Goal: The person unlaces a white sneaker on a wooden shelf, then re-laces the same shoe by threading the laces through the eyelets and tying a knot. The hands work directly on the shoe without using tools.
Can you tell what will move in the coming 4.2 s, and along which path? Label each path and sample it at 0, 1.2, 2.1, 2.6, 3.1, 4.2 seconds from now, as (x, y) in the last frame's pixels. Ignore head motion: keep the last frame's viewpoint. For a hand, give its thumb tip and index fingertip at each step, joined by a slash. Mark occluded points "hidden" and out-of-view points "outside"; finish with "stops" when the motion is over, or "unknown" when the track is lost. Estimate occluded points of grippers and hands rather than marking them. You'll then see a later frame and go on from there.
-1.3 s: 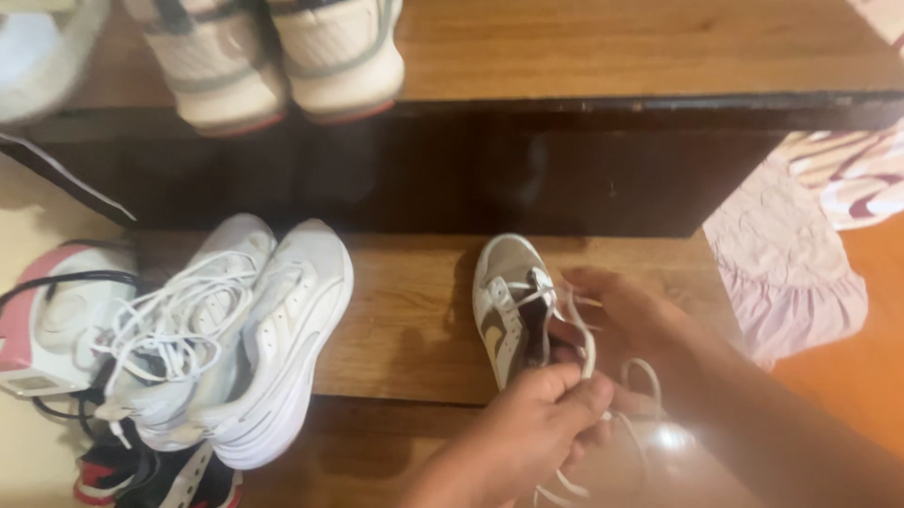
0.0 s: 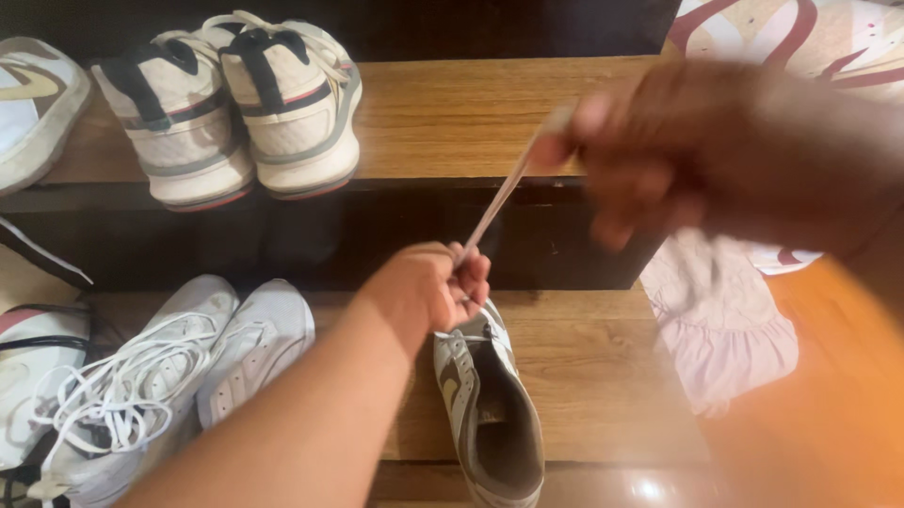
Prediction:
white shoelace: (477, 237) (492, 308) (480, 333) (477, 339) (465, 341) (472, 345)
left hand: (455, 249)/(465, 251) (455, 306)/(468, 310) (432, 323)/(419, 339) (480, 366)/(469, 344) (464, 355)/(464, 345) (476, 356)/(473, 348)
right hand: (579, 99)/(563, 181) (559, 252)/(553, 261) (546, 315)/(541, 300) (498, 351)/(500, 351) (494, 351)/(490, 350) (495, 348)/(489, 339)

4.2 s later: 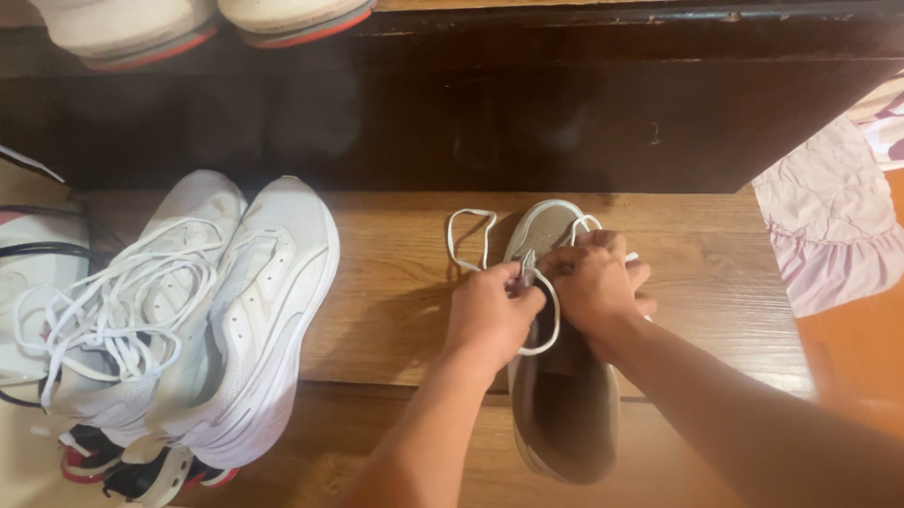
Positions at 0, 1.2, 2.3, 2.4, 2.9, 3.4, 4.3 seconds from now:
white shoelace: (531, 271) (530, 274) (552, 260) (552, 258) (526, 265) (534, 263) (518, 280)
left hand: (538, 286)/(530, 274) (501, 276)/(510, 282) (526, 270)/(522, 258) (519, 281)/(515, 269) (477, 291)/(487, 302) (510, 270)/(511, 261) (446, 364)/(455, 375)
right hand: (554, 275)/(546, 264) (554, 283)/(552, 264) (580, 299)/(599, 275) (583, 301)/(599, 280) (594, 304)/(600, 292) stops

